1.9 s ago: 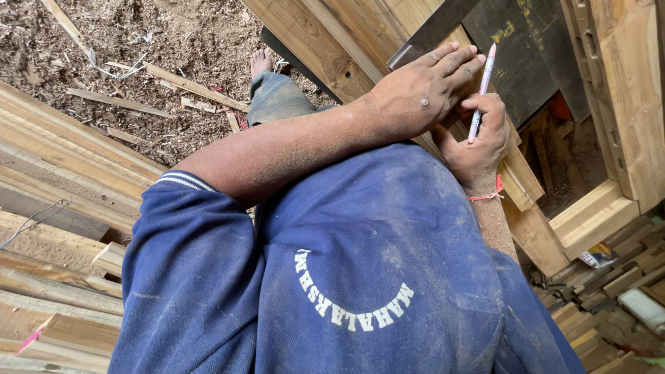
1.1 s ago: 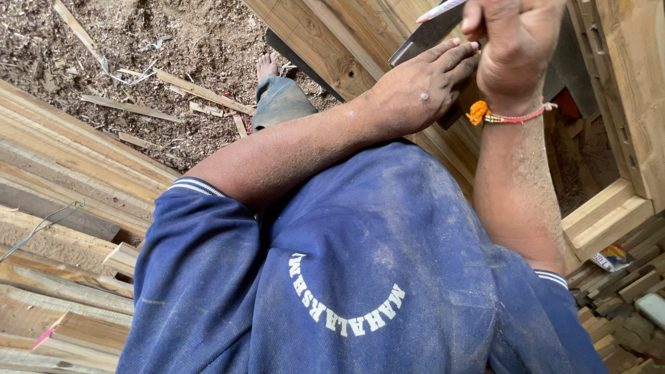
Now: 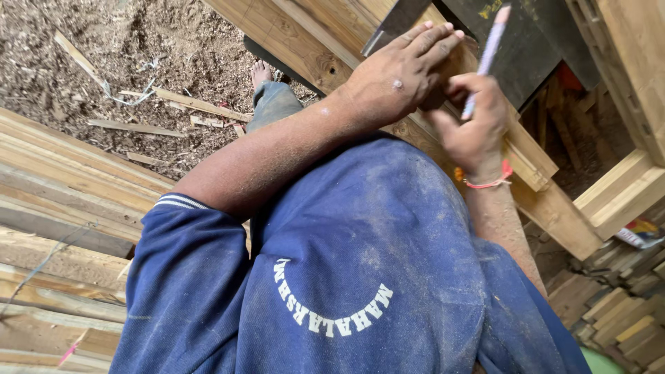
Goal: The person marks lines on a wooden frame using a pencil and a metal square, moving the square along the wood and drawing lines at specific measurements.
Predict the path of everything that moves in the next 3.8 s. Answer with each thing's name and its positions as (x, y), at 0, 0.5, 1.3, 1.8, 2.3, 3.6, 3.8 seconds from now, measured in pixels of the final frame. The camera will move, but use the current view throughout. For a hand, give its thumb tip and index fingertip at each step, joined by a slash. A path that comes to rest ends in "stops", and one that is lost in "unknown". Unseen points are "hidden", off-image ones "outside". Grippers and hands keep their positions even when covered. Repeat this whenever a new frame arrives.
pink and white pencil: (486, 60) (500, 67) (482, 65) (481, 63) (484, 62) (446, 11) (439, 3)
metal try square: (400, 21) (424, 16) (400, 22) (402, 19) (402, 17) (422, 15) (409, 24)
left hand: (441, 83)/(447, 56) (456, 89)/(456, 62) (434, 86)/(456, 59) (440, 83)/(455, 50) (446, 77)/(451, 53) (457, 75)/(464, 49) (436, 85)/(448, 71)
right hand: (425, 105)/(460, 80) (435, 112)/(470, 91) (422, 111)/(455, 93) (414, 106)/(452, 87) (415, 103)/(453, 85) unknown

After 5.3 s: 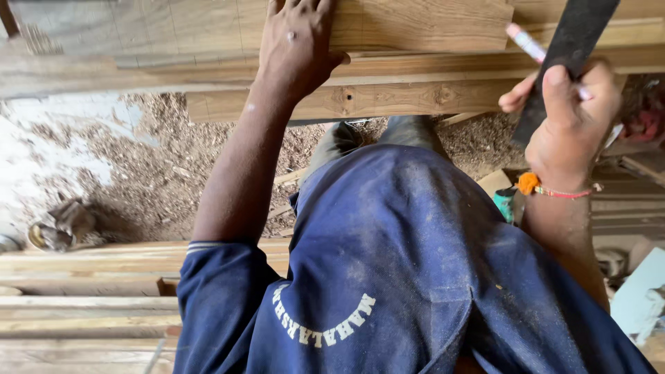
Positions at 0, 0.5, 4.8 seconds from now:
pink and white pencil: (547, 60) (460, 79) hidden
metal try square: (575, 42) (484, 64) hidden
right hand: (552, 73)/(547, 76) (488, 99)/(473, 102) (500, 49)/(498, 54)

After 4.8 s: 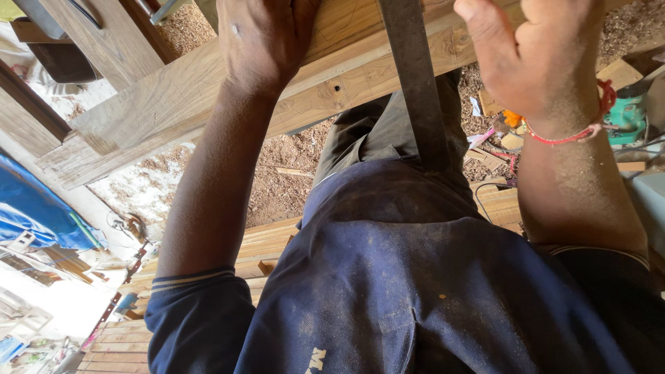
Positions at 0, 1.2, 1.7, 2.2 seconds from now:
metal try square: hidden hidden (412, 54) (440, 59)

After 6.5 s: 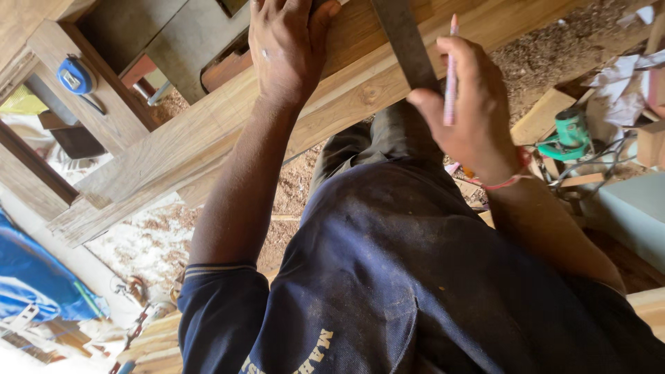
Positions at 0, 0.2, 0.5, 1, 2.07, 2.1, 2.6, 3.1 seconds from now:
pink and white pencil: (451, 71) (465, 63) (540, 58) (635, 23) (549, 13) (541, 14) hidden hidden
metal try square: (403, 36) (436, 31) (550, 7) outside hidden hidden hidden hidden
wooden plank with pencil marks: (249, 104) (249, 104) (249, 104) (249, 104) (296, 117) (294, 118) (269, 128) (282, 138)
right hand: (417, 92)/(450, 42) (423, 77)/(462, 32) (512, 53)/(565, 13) (614, 12)/(663, 3) outside outside outside outside

